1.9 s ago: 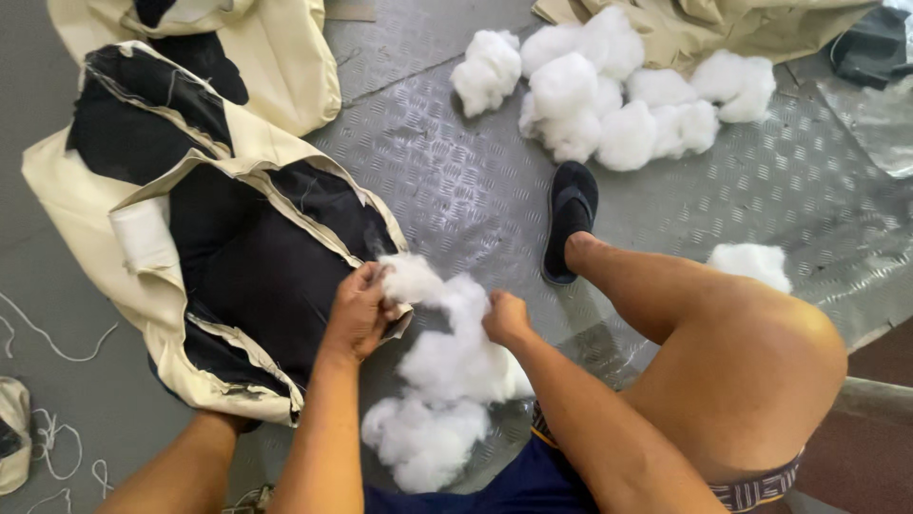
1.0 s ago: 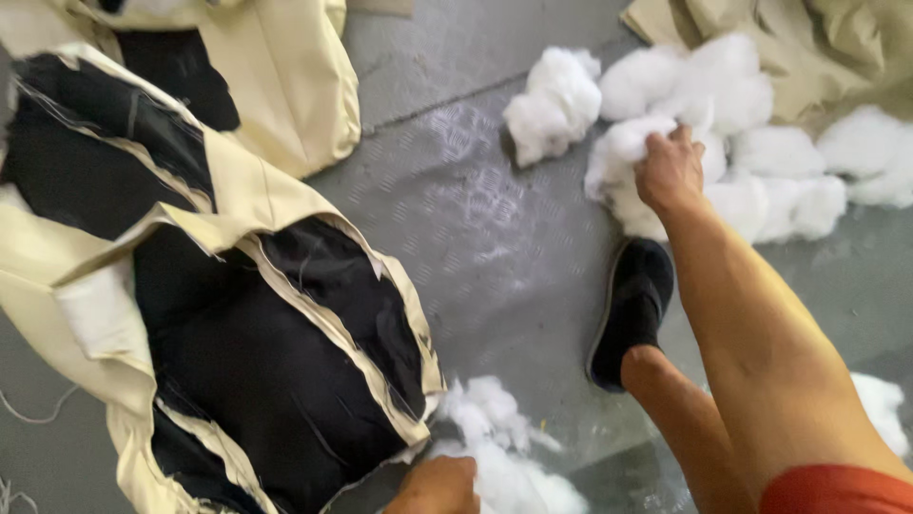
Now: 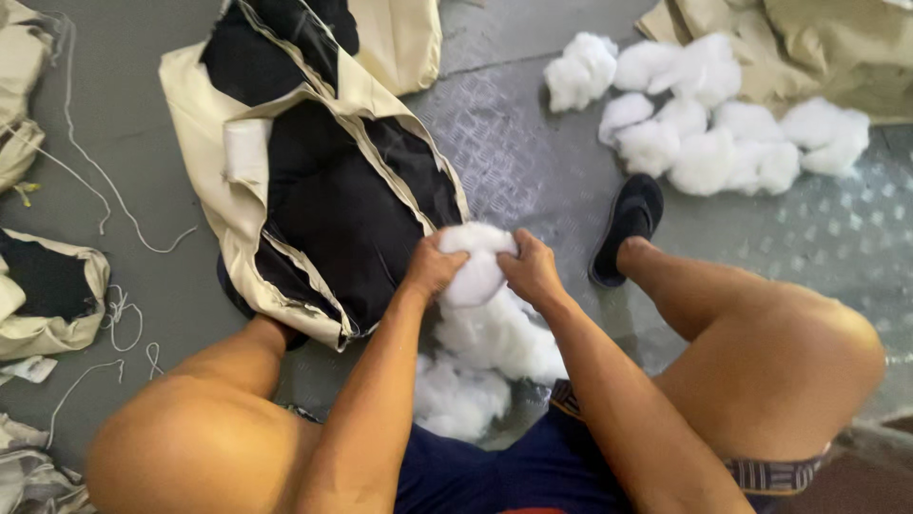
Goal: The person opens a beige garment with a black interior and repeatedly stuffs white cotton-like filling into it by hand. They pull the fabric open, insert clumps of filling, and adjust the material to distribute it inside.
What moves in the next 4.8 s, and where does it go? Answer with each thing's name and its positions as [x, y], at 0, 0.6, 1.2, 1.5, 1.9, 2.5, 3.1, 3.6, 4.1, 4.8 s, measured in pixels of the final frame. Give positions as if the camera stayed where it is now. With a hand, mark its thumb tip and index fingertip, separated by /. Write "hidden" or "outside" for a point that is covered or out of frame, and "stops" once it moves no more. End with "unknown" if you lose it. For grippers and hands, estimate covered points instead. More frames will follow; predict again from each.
white filling clump: [475, 261] [463, 243] [473, 254] [482, 265] [444, 240] [474, 256] [453, 242] [453, 245] [448, 245] [482, 272]
left hand: [471, 246]/[475, 229] [442, 240]/[437, 223] [450, 239]/[455, 236] [445, 244]/[450, 242] [400, 226]/[412, 214] [464, 251]/[450, 232] [432, 225]/[422, 216] [411, 223]/[415, 218] [399, 219]/[412, 212] [431, 232]/[438, 228]
right hand: [505, 252]/[510, 248] [462, 263]/[471, 236] [474, 265]/[485, 233] [514, 272]/[518, 268] [508, 289]/[508, 255] [475, 268]/[478, 247] [488, 267]/[492, 247] [510, 266]/[515, 248] [514, 265]/[518, 253] [515, 295]/[537, 277]

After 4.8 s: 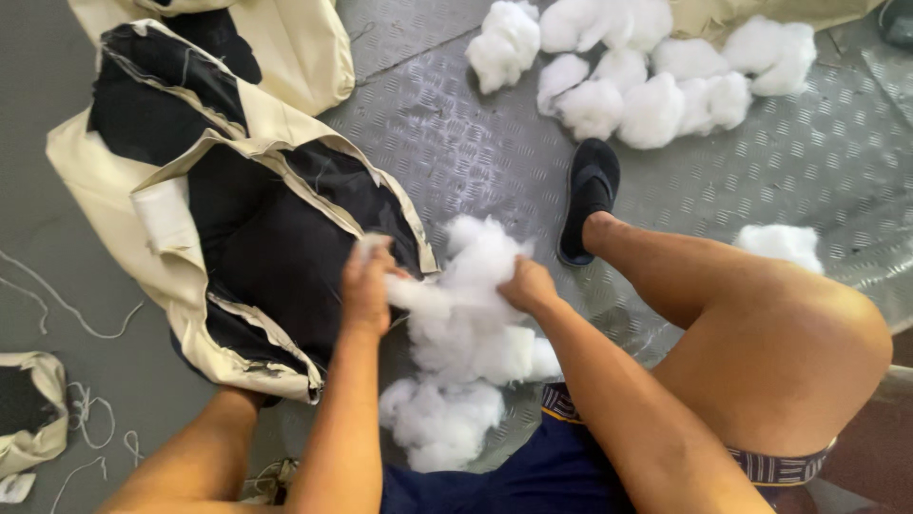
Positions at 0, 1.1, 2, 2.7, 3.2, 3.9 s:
white filling clump: [591, 109] [583, 131] [419, 284] [398, 273] [370, 263] [385, 264]
left hand: [386, 249]/[394, 241] [485, 365]/[472, 330] [445, 269]/[446, 258] [408, 262]/[403, 244] [378, 251]/[364, 232] [387, 258]/[382, 242]
right hand: [491, 289]/[510, 265] [610, 142]/[605, 127] [451, 278]/[456, 271] [431, 285]/[428, 271] [440, 282]/[438, 257] [447, 294]/[443, 259]

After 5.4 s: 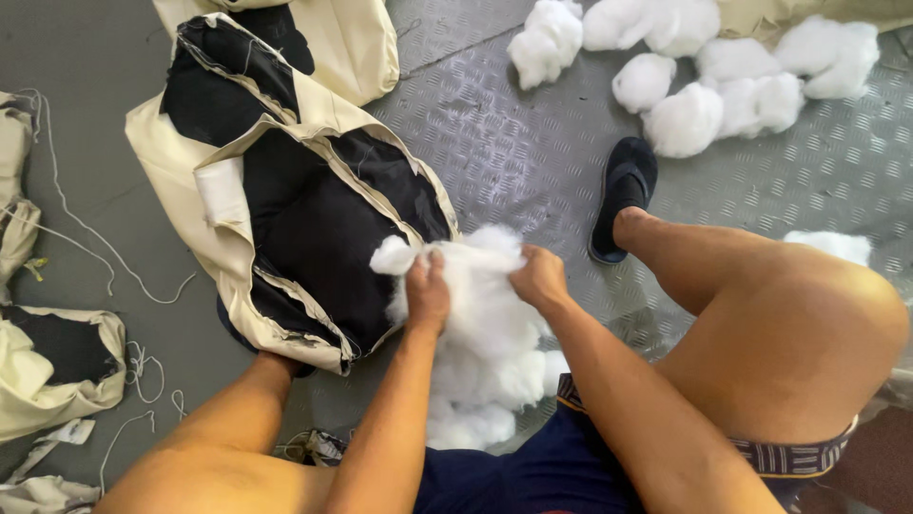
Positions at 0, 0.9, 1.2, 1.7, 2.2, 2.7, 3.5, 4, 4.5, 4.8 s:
white filling clump: [459, 270] [466, 266] [452, 266] [463, 284] [418, 264] [464, 247] [460, 247] [453, 247] [460, 252] [448, 249]
left hand: [432, 247]/[435, 249] [454, 255]/[460, 261] [445, 264]/[457, 257] [449, 298]/[441, 306] [414, 256]/[400, 240] [456, 250]/[455, 235] [426, 237]/[423, 232] [402, 231]/[409, 231] [414, 235]/[420, 236] [393, 232]/[398, 232]
right hand: [515, 274]/[519, 253] [522, 266]/[523, 267] [484, 286]/[482, 264] [546, 280]/[541, 268] [532, 272]/[517, 250] [503, 251]/[506, 249] [516, 250]/[521, 231] [503, 250]/[511, 225] [503, 249]/[510, 231] [526, 249]/[545, 225]

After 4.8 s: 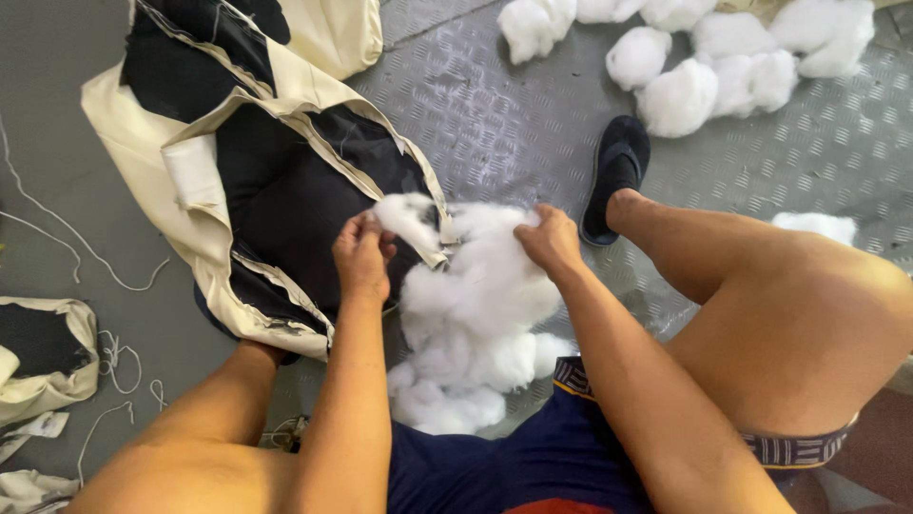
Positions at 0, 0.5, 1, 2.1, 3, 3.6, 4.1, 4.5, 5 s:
white filling clump: [536, 24] [536, 24] [536, 24] [501, 141] [370, 203] [376, 203] [322, 207] [324, 201] [354, 196]
left hand: [378, 215]/[383, 214] [484, 304]/[490, 293] [459, 277]/[449, 253] [453, 229]/[438, 210] [386, 217]/[368, 202] [369, 216]/[350, 211] [321, 219]/[305, 215] [326, 218]/[308, 212] [351, 211]/[334, 213]
right hand: [516, 231]/[534, 206] [492, 294]/[499, 265] [485, 265]/[492, 248] [512, 173]/[516, 160] [434, 218]/[437, 211] [421, 230]/[424, 208] [467, 208]/[469, 200] [446, 224]/[450, 208] [453, 216]/[460, 203]

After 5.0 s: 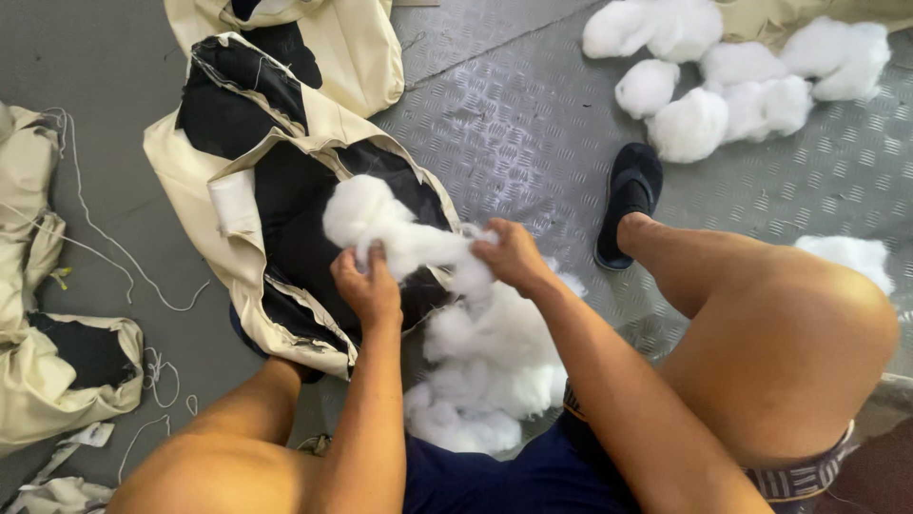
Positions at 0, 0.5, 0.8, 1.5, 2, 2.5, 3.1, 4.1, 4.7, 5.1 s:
white filling clump: [382, 228] [401, 223] [344, 218] [408, 235] [375, 224] [376, 213] [439, 238] [366, 235] [408, 251] [391, 244]
left hand: [379, 241]/[364, 243] [394, 248]/[376, 245] [344, 242]/[335, 236] [406, 246]/[400, 240] [376, 241]/[367, 238] [380, 244]/[368, 225] [447, 254]/[429, 229] [361, 247]/[353, 226] [389, 243]/[405, 228] [383, 244]/[377, 226]
right hand: [474, 245]/[481, 233] [461, 244]/[466, 231] [473, 257]/[484, 239] [460, 262]/[471, 267] [490, 265]/[497, 260] [486, 266]/[487, 257] [471, 263]/[467, 258] [500, 254]/[503, 254] [439, 287]/[433, 268] [439, 291]/[438, 271]

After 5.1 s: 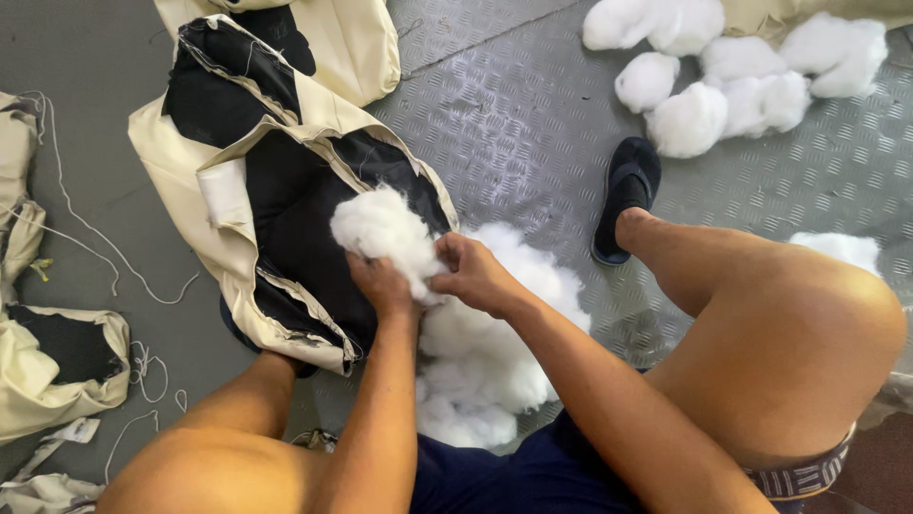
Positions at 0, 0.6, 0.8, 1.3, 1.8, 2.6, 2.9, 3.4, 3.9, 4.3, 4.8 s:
white filling clump: [387, 237] [382, 236] [414, 234] [430, 229] [448, 246] [370, 228] [465, 246] [456, 250] [445, 240] [450, 235] [425, 266]
left hand: [378, 237]/[372, 219] [354, 223]/[369, 207] [382, 227]/[391, 211] [419, 241]/[422, 217] [418, 243]/[413, 231] [349, 241]/[359, 228] [433, 249]/[435, 233] [414, 255]/[414, 238] [414, 247]/[407, 219] [454, 259]/[456, 249] [426, 251]/[435, 234]
right hand: [435, 285]/[434, 265] [471, 265]/[475, 238] [453, 277]/[446, 251] [461, 267]/[466, 224] [502, 244]/[503, 240] [563, 249]/[562, 242] [478, 257]/[479, 231] [505, 250]/[506, 230] [506, 249]/[502, 227] [464, 266]/[468, 239] [546, 247]/[555, 232]

